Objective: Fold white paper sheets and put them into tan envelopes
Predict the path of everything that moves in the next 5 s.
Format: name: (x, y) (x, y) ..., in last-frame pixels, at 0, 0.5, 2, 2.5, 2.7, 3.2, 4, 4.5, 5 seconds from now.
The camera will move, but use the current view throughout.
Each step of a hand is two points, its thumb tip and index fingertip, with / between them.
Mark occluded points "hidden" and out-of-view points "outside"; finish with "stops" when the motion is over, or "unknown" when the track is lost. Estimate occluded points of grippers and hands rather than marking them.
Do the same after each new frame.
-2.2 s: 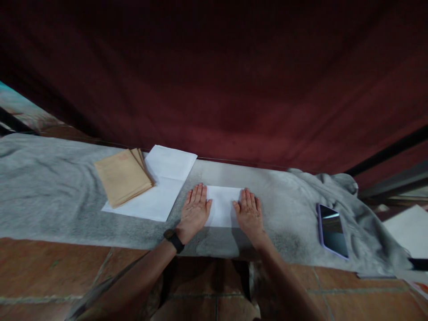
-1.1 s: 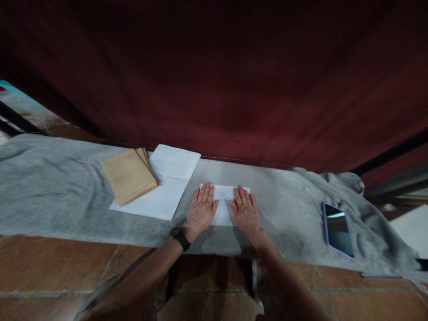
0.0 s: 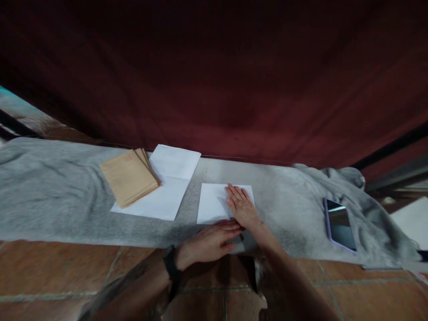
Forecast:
folded white paper sheet: (226, 204) (227, 204) (227, 204) (227, 203) (227, 204) (231, 197) (213, 186) (228, 200) (228, 203)
left hand: (234, 245)/(244, 235) (228, 209)/(226, 194) (218, 200)/(211, 187) (214, 200)/(205, 186) (214, 200)/(206, 186) (229, 208)/(223, 188) (212, 189)/(213, 184) (203, 200)/(203, 186) (200, 205)/(207, 192)
right hand: (228, 201)/(226, 189) (228, 212)/(224, 196) (237, 202)/(241, 189) (250, 200)/(255, 190) (254, 200)/(253, 195) (251, 194)/(251, 195) (236, 194)/(232, 192) (250, 201)/(246, 201) (252, 201)/(251, 197)

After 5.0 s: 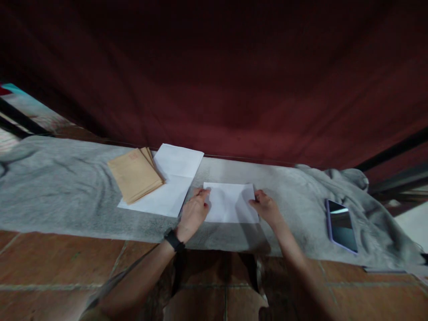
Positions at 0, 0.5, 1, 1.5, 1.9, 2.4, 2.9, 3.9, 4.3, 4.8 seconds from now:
left hand: (202, 203)/(209, 191) (223, 206)/(225, 192) (214, 199)/(209, 186) (221, 199)/(218, 186) (224, 201)/(224, 188) (217, 195)/(212, 183) (213, 193)/(207, 181) (222, 200)/(218, 187) stops
right hand: (253, 200)/(253, 197) (223, 205)/(222, 192) (233, 201)/(239, 189) (236, 199)/(242, 188) (228, 202)/(231, 190) (235, 199)/(243, 187) (241, 198)/(250, 187) (234, 202)/(241, 189) (236, 201)/(244, 188) (238, 202)/(246, 190)

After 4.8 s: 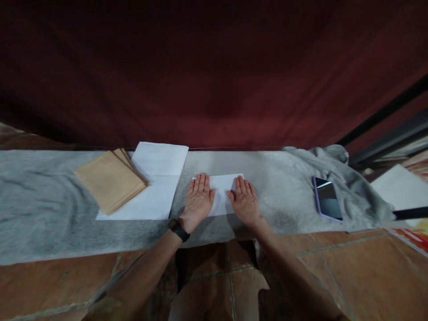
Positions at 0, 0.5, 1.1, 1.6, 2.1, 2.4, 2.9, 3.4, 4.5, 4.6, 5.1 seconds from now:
left hand: (213, 190)/(207, 178) (220, 198)/(220, 185) (213, 196)/(209, 182) (213, 191)/(208, 178) (214, 197)/(213, 183) (208, 193)/(205, 180) (213, 199)/(213, 184) (214, 201)/(213, 186) (216, 201)/(217, 186) (214, 200)/(214, 185) (207, 191)/(203, 178)
right hand: (230, 192)/(237, 179) (228, 196)/(231, 182) (226, 192)/(232, 180) (237, 189)/(244, 179) (222, 193)/(226, 181) (226, 191)/(232, 179) (225, 190)/(230, 178) (226, 193)/(230, 180) (224, 195)/(228, 182) (226, 194)/(230, 181) (235, 190)/(244, 179)

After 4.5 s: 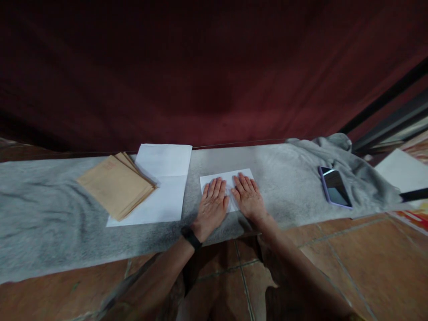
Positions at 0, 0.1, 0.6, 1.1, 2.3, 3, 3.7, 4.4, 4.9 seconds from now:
left hand: (226, 198)/(225, 183) (224, 197)/(222, 182) (216, 189)/(210, 176) (228, 196)/(229, 182) (213, 189)/(208, 177) (229, 200)/(229, 186) (220, 193)/(217, 179) (213, 190)/(207, 177) (229, 199)/(227, 184)
right hand: (233, 191)/(235, 178) (235, 190)/(238, 177) (244, 185)/(251, 174) (230, 191)/(230, 179) (248, 185)/(253, 174) (233, 196)/(234, 182) (241, 191)/(247, 177) (249, 188)/(255, 176) (235, 195)/(236, 181)

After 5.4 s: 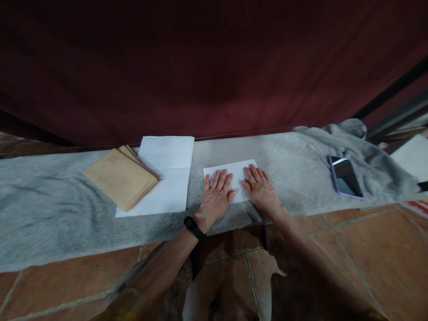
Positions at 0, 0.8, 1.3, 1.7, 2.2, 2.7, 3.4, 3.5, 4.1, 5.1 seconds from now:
folded white paper sheet: (233, 183) (233, 183) (232, 186) (231, 187) (220, 177) (227, 171) (238, 173) (237, 179) (235, 185) (233, 184)
left hand: (234, 191)/(232, 176) (218, 178)/(215, 167) (216, 175)/(213, 171) (216, 170)/(215, 174) (206, 164)/(205, 163) (201, 155)/(210, 159) (222, 178)/(218, 168) (220, 182)/(218, 172) (215, 182)/(215, 168) (233, 188)/(235, 172)
right hand: (244, 183)/(246, 170) (248, 181)/(252, 168) (249, 182)/(252, 169) (251, 183)/(249, 171) (245, 199)/(234, 180) (250, 177)/(243, 170) (261, 173)/(262, 171) (264, 173)/(266, 169) (260, 178)/(257, 168) (233, 184)/(232, 171)

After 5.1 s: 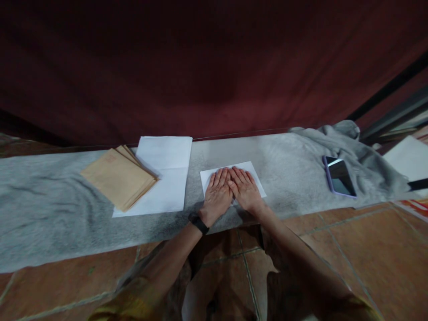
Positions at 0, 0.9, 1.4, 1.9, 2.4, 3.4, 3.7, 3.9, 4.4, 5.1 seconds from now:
left hand: (231, 188)/(232, 173) (225, 182)/(221, 168) (224, 181)/(219, 168) (232, 187)/(230, 174) (232, 187)/(229, 173) (222, 180)/(216, 167) (229, 186)/(227, 172) (228, 186)/(227, 173) (222, 182)/(219, 168) (229, 187)/(225, 172)
right hand: (231, 184)/(229, 171) (243, 178)/(245, 166) (247, 175)/(251, 163) (234, 183)/(234, 171) (235, 182)/(235, 170) (247, 173)/(251, 161) (231, 183)/(231, 171) (231, 183)/(230, 171) (239, 179)/(240, 166) (243, 175)/(247, 162)

